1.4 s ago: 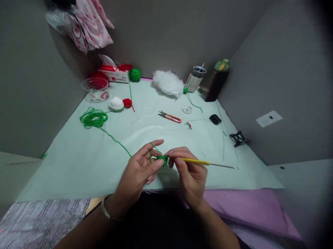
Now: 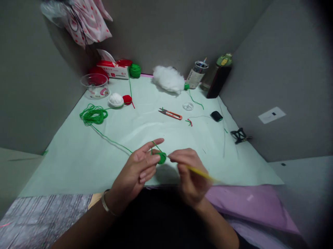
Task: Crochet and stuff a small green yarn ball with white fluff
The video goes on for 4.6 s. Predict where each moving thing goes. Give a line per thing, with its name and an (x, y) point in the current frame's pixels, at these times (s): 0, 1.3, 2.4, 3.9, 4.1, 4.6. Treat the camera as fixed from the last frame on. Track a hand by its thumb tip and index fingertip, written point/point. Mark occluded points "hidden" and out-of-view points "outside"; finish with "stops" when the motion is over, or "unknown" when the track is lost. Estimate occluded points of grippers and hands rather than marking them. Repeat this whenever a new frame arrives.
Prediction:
yellow-handled crochet hook: (199, 173) (199, 151) (198, 148) (195, 146) (197, 145) (200, 159)
right hand: (177, 160)/(168, 157) (183, 149)/(174, 152) (184, 147)/(175, 152) (181, 145)/(174, 148) (183, 146)/(174, 151) (180, 155)/(170, 154)

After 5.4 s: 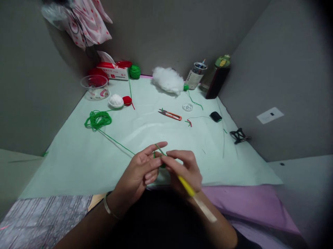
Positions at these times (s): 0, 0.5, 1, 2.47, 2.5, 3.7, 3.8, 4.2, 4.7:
yellow-handled crochet hook: (186, 186) (178, 183) (197, 150) (199, 168) (199, 168) (190, 189) (203, 166) (196, 159) (196, 152)
loose pile of green yarn: (98, 120) (98, 120) (98, 120) (98, 120) (98, 120) (105, 123) stops
right hand: (168, 165)/(161, 159) (166, 162)/(159, 156) (180, 149)/(172, 149) (176, 161)/(168, 159) (176, 161)/(168, 159) (169, 166)/(164, 161) (181, 159)/(172, 156) (177, 156)/(169, 157) (181, 150)/(173, 153)

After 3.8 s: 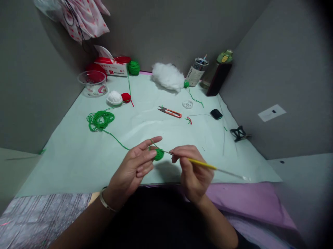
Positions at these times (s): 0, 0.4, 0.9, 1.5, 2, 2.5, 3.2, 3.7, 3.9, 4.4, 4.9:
yellow-handled crochet hook: (202, 164) (196, 157) (196, 149) (190, 162) (200, 152) (194, 150) (198, 155) (191, 180) (196, 169) (201, 153) (201, 151)
small green crochet piece: (159, 154) (160, 156) (163, 159) (163, 154) (163, 156) (165, 158) (159, 156) (160, 157) (162, 156) (159, 159) (164, 157)
loose pile of green yarn: (100, 120) (100, 120) (100, 120) (100, 120) (103, 123) (102, 123) (102, 123) (102, 123) (102, 123) (105, 125) (106, 125)
left hand: (162, 152)/(164, 140) (168, 157)/(164, 136) (168, 158)/(167, 138) (166, 150)/(160, 131) (166, 153)/(162, 133) (167, 157)/(158, 130) (163, 157)/(160, 137) (163, 159)/(162, 137) (167, 156)/(158, 132) (161, 153)/(167, 137) (166, 155)/(164, 136)
right hand: (180, 157)/(171, 154) (176, 154)/(167, 155) (180, 148)/(171, 151) (172, 153)/(165, 150) (179, 148)/(173, 148) (176, 149)/(172, 149) (179, 153)/(171, 155) (168, 162)/(160, 161) (172, 159)/(165, 154) (181, 151)/(174, 152) (183, 148)/(176, 149)

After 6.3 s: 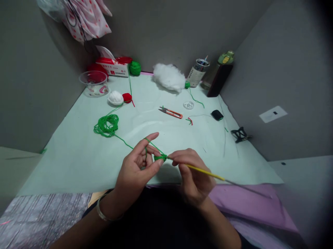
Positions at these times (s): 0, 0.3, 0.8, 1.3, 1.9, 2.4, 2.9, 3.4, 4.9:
yellow-handled crochet hook: (204, 172) (206, 159) (204, 168) (189, 188) (183, 187) (196, 150) (198, 149) hidden (199, 157)
small green crochet piece: (161, 158) (160, 158) (160, 157) (163, 166) (156, 158) (164, 159) (158, 158) (163, 162) (156, 157)
left hand: (164, 158)/(157, 134) (162, 157)/(159, 136) (162, 159)/(160, 139) (165, 157)/(165, 141) (166, 157)/(167, 141) (164, 156)/(165, 142) (162, 158)/(159, 138) (163, 155)/(163, 138) (161, 157)/(161, 144)
right hand: (179, 164)/(171, 162) (185, 157)/(178, 157) (179, 162)/(172, 161) (170, 167)/(163, 162) (167, 165)/(160, 160) (180, 150)/(173, 151) (182, 149)/(174, 152) unknown

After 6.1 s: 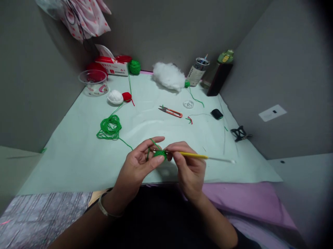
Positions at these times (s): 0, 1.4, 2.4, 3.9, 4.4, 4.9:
yellow-handled crochet hook: (194, 156) (201, 160) (176, 193) (195, 147) (200, 153) (201, 164)
right hand: (172, 152)/(164, 151) (182, 155)/(172, 156) (164, 163)/(157, 160) (182, 147)/(174, 149) (182, 153)/(172, 153) (174, 158)/(168, 154)

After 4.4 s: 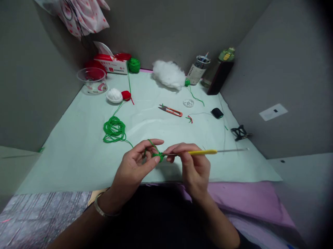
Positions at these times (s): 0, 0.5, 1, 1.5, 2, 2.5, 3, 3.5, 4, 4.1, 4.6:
yellow-handled crochet hook: (201, 152) (201, 164) (177, 182) (193, 146) (197, 146) (191, 184) (202, 166) (195, 157) (194, 153) (196, 149) (198, 146)
loose pile of green yarn: (114, 129) (114, 129) (114, 129) (114, 129) (114, 129) (114, 129) (122, 133) stops
left hand: (161, 155)/(162, 142) (159, 151)/(161, 139) (163, 153)/(162, 136) (163, 156)/(165, 143) (161, 158)/(162, 144) (160, 155)/(158, 138) (160, 151)/(163, 138) (166, 155)/(163, 134) (167, 156)/(167, 139) (164, 154)/(167, 140) (161, 155)/(162, 142)
right hand: (182, 152)/(172, 153) (174, 157)/(168, 154) (166, 160)/(160, 153) (177, 145)/(171, 147) (181, 147)/(173, 151) (167, 166)/(159, 160) (176, 157)/(169, 153) (176, 152)/(168, 152) (178, 149)/(170, 150) (179, 147)/(171, 149) (182, 147)/(173, 152)

